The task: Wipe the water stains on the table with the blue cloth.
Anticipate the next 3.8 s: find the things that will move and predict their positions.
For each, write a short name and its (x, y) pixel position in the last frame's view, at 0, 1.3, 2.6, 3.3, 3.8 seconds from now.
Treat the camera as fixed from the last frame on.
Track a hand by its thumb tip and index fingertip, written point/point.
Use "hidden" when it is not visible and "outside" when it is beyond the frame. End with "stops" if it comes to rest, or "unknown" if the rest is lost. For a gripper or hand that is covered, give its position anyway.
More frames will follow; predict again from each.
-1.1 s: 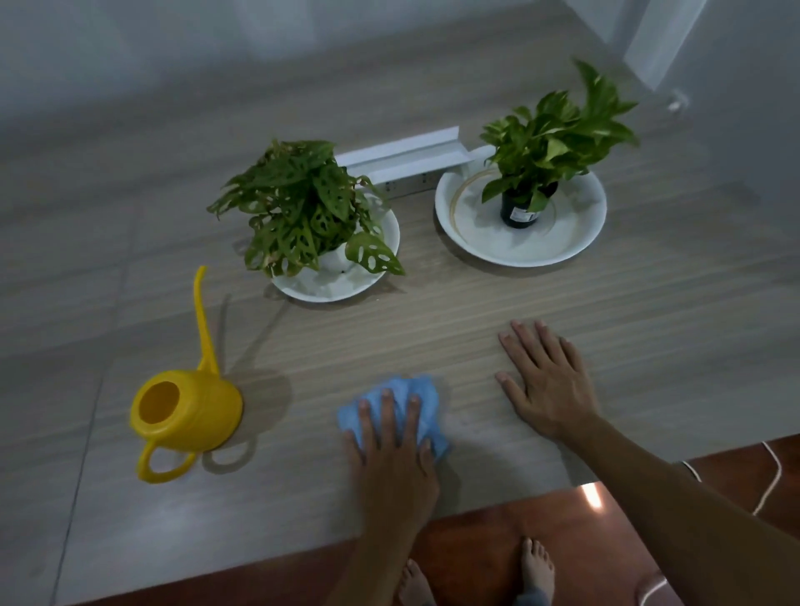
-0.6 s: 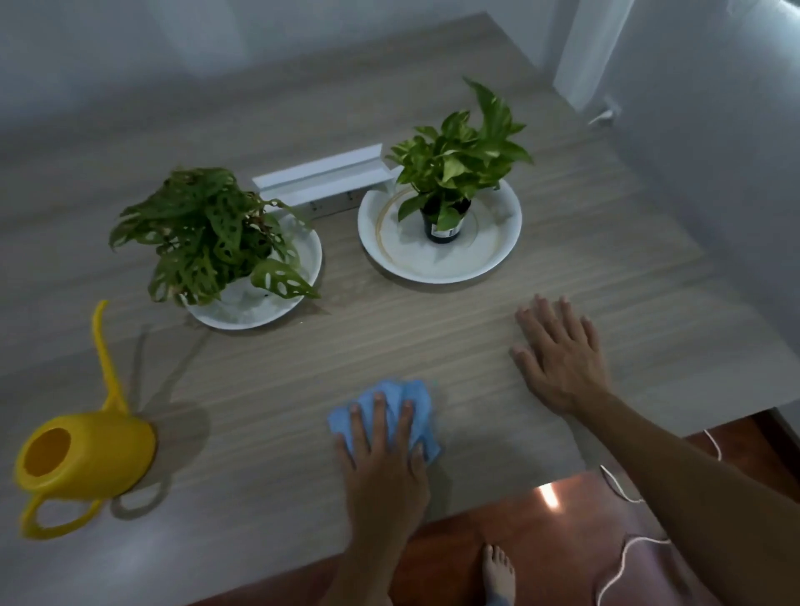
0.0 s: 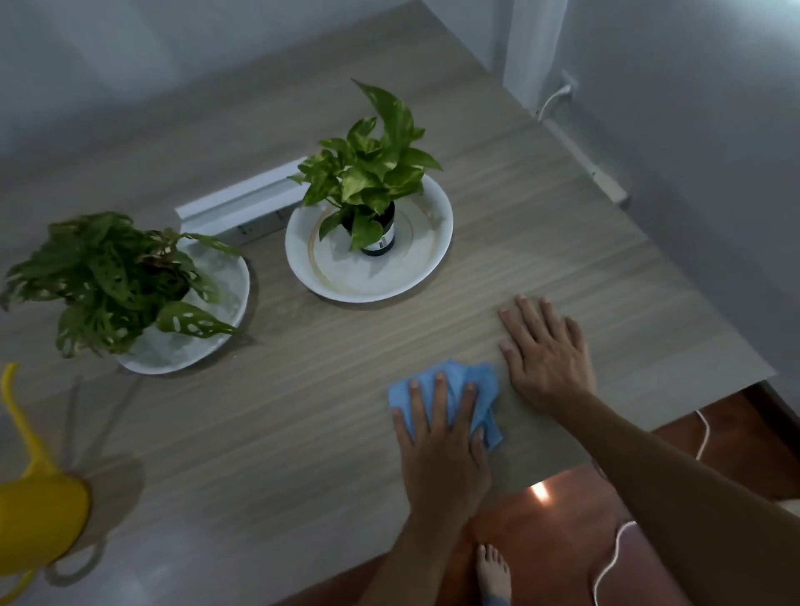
blue cloth: (445, 400) (277, 418) (199, 531) outside outside
left hand: (478, 429)/(471, 385) (303, 434)/(282, 402) (173, 547)/(159, 566) outside outside
right hand: (509, 342)/(510, 313) (504, 344)/(506, 310) (213, 517)/(231, 506) outside outside

